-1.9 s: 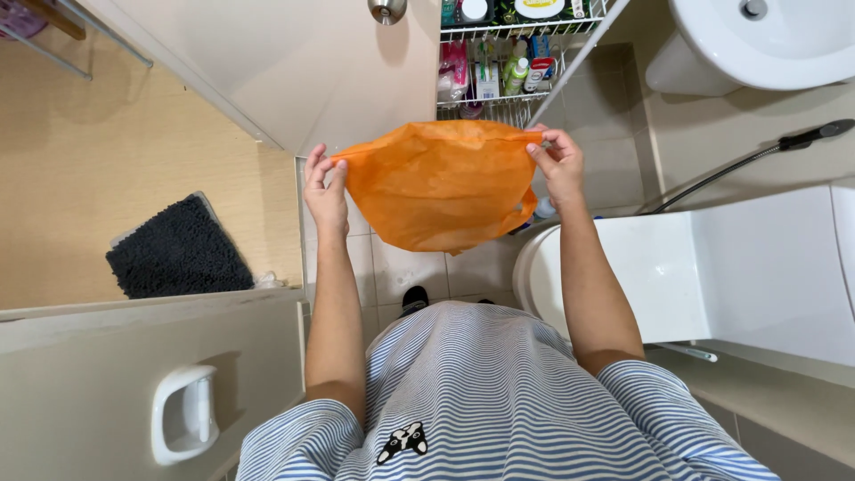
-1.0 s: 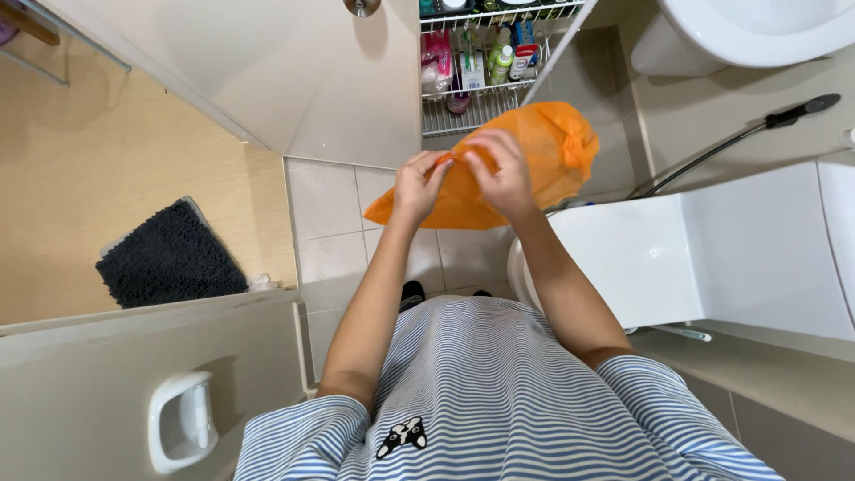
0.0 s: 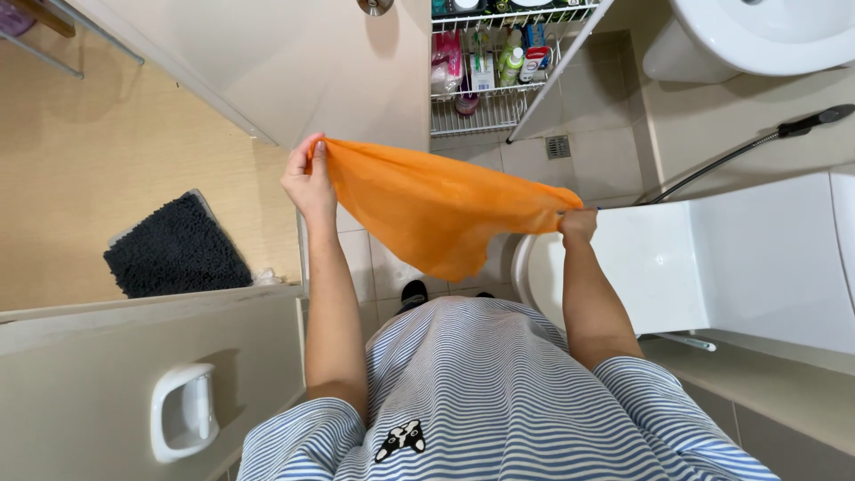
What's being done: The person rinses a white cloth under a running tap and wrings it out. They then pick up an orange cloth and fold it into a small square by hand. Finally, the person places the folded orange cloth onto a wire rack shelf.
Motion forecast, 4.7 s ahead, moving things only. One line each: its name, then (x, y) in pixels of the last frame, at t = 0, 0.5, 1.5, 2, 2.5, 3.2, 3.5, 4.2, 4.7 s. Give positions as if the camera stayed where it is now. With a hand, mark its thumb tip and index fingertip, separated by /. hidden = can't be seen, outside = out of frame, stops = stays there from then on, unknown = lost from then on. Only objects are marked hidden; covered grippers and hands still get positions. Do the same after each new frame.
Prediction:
orange cloth: (441, 203) (420, 199) (451, 183) (460, 184) (458, 188) (447, 188) (432, 189) (433, 181) (482, 177)
left hand: (323, 143)/(324, 137) (395, 156)/(394, 146) (405, 169)/(402, 161) (399, 174)/(395, 165) (444, 162)/(439, 155) (426, 178)/(422, 172) (421, 176)/(423, 169) (406, 168)/(409, 159) (425, 191)/(417, 180)
right hand: (573, 209)/(579, 208) (460, 198)/(472, 175) (487, 145)/(493, 135) (511, 129)/(516, 122) (468, 171)/(471, 125) (483, 144)/(485, 135) (489, 167)/(499, 112) (521, 170)/(515, 142) (514, 118)/(517, 105)

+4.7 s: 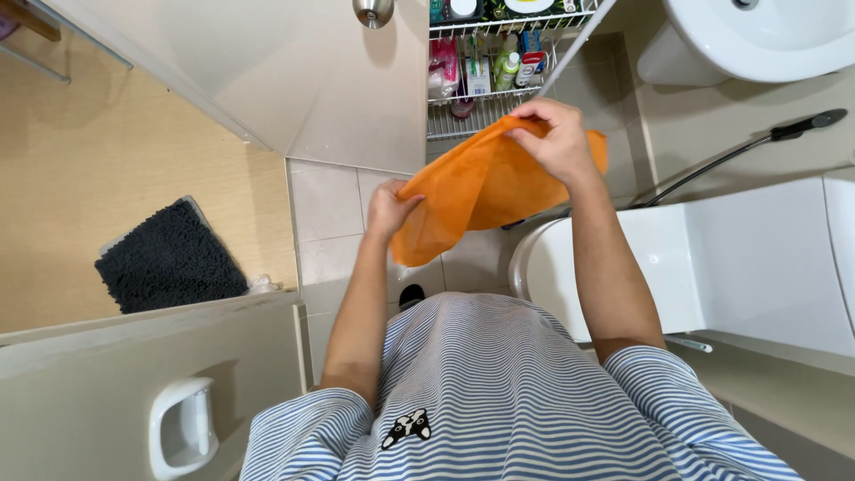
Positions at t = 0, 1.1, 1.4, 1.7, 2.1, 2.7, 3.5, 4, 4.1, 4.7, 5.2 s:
orange cloth: (481, 184) (502, 172) (499, 187) (499, 197) (498, 205) (515, 201) (479, 210) (487, 188) (491, 188) (520, 195) (494, 204)
left hand: (423, 198)/(415, 186) (400, 185)/(417, 180) (373, 206)/(372, 206) (406, 188)/(379, 172) (472, 225)/(453, 208) (445, 237)/(418, 200) (453, 158)/(456, 154) (456, 160)/(459, 149) (467, 167)/(465, 155) (479, 164)/(485, 154) (471, 156)/(478, 157)
right hand: (514, 126)/(516, 113) (545, 138)/(556, 117) (542, 147)/(551, 136) (531, 147)/(541, 136) (549, 166)/(548, 154) (550, 142)/(559, 128) (527, 176)/(525, 162) (515, 175)/(532, 155) (521, 168)/(538, 159) (565, 160)/(575, 149) (547, 153)/(549, 143)

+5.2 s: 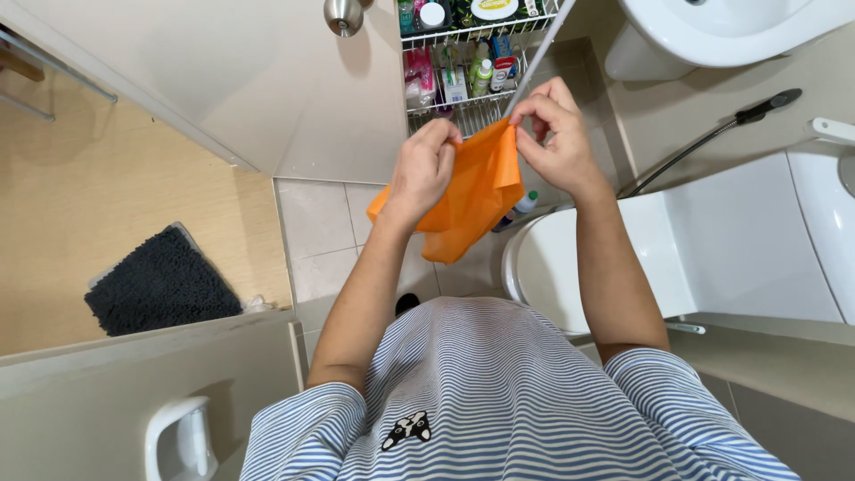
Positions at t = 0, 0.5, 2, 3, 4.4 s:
orange cloth: (472, 187) (451, 201) (443, 150) (425, 161) (417, 164)
left hand: (445, 143)/(452, 143) (455, 148)/(451, 141) (431, 115)/(425, 117) (427, 135)/(400, 99) (415, 132)/(419, 124)
right hand: (516, 134)/(517, 124) (488, 156)/(507, 135) (468, 176)/(479, 171) (456, 170)/(462, 168) (441, 164)/(440, 133)

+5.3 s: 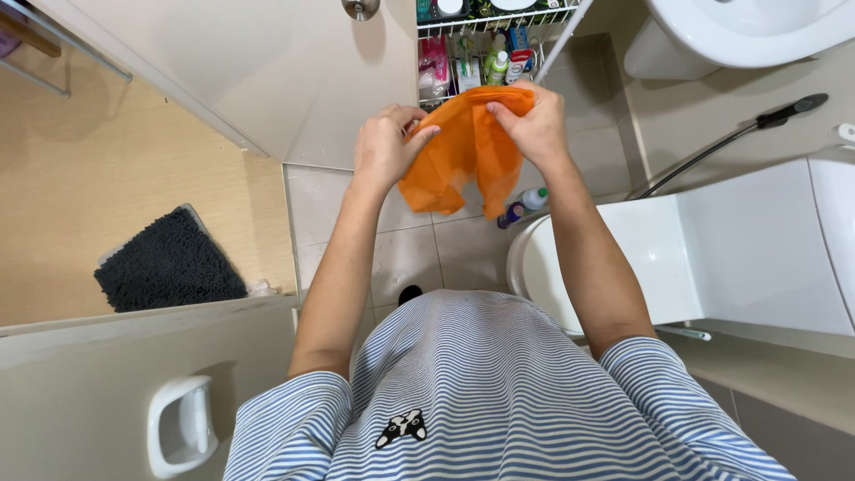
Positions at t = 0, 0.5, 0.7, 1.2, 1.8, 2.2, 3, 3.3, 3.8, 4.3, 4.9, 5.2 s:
orange cloth: (464, 143) (479, 137) (479, 136) (469, 138) (474, 160) (464, 163) (491, 135) (498, 136) (521, 124) (545, 124) (501, 162) (499, 172)
left hand: (437, 131)/(423, 119) (423, 140)/(389, 110) (407, 131)/(382, 91) (410, 111)/(394, 82) (458, 138)/(463, 104) (419, 185)/(399, 159) (400, 235)/(384, 220) (414, 228)/(411, 213) (431, 228)/(436, 226) (449, 228)/(443, 236) (350, 205)/(348, 200) (348, 223)/(346, 221)
right hand: (491, 104)/(495, 97) (505, 104)/(509, 97) (523, 103)/(529, 98) (532, 110)/(539, 96) (498, 122)/(478, 101) (499, 114)/(490, 108) (562, 69)/(549, 64) (562, 62)/(552, 57) (599, 28)/(592, 19) (658, 15)/(657, 10) (648, 82)/(650, 77) (647, 79)/(646, 74)

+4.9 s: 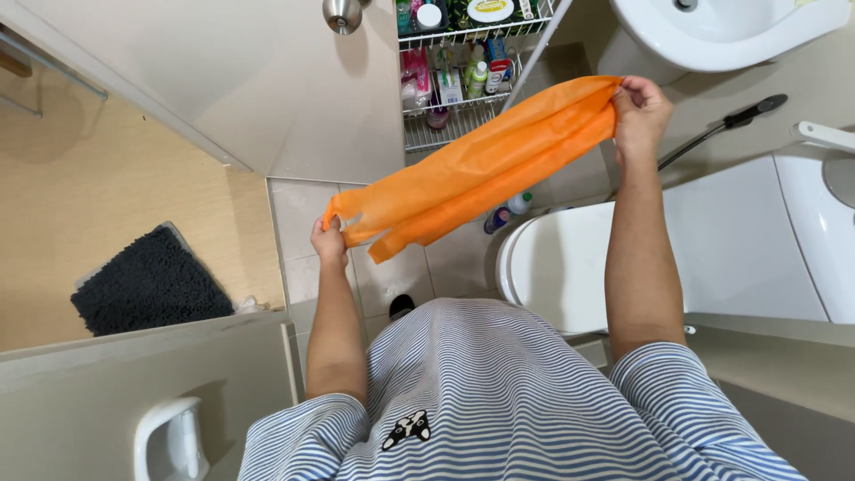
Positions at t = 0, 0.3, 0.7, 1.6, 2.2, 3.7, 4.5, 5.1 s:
orange cloth: (481, 167) (480, 177) (507, 163) (506, 155) (491, 155) (466, 181) (443, 155) (455, 159)
left hand: (334, 215)/(331, 210) (333, 233)/(331, 231) (397, 232)/(370, 203) (460, 174)/(451, 164) (472, 131)/(470, 116) (459, 157)/(478, 129) (444, 154)/(429, 105) (441, 162)/(428, 134)
right hand: (616, 86)/(617, 81) (615, 83)/(614, 78) (578, 77)/(572, 74) (569, 72)/(564, 68) (518, 106)/(519, 96) (493, 135)/(488, 112) (479, 115)/(483, 106) (490, 103)/(488, 83)

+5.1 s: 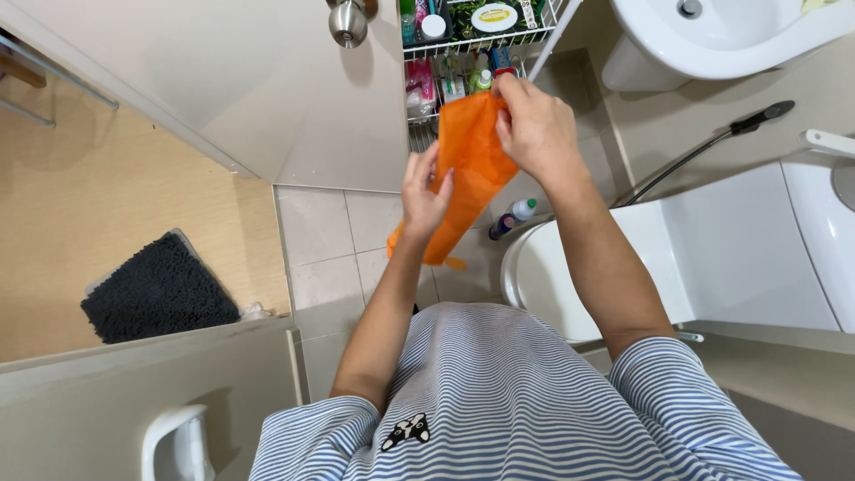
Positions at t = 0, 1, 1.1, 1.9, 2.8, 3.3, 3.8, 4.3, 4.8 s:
orange cloth: (465, 167) (448, 168) (448, 168) (462, 190) (467, 180) (459, 167) (457, 171) (454, 177) (448, 170)
left hand: (450, 170)/(438, 142) (439, 144)/(439, 142) (436, 144)/(436, 145) (467, 148)/(450, 119) (452, 135)/(451, 126) (454, 143)/(451, 130) (456, 161)/(453, 145) (452, 166)/(451, 150) (453, 171)/(452, 155)
right hand: (501, 113)/(498, 93) (505, 132)/(513, 126) (509, 129)/(517, 123) (480, 129)/(490, 123) (486, 179)/(484, 175) (495, 137)/(501, 116) (485, 152)/(487, 136) (499, 147)/(505, 141) (489, 162)/(491, 157)

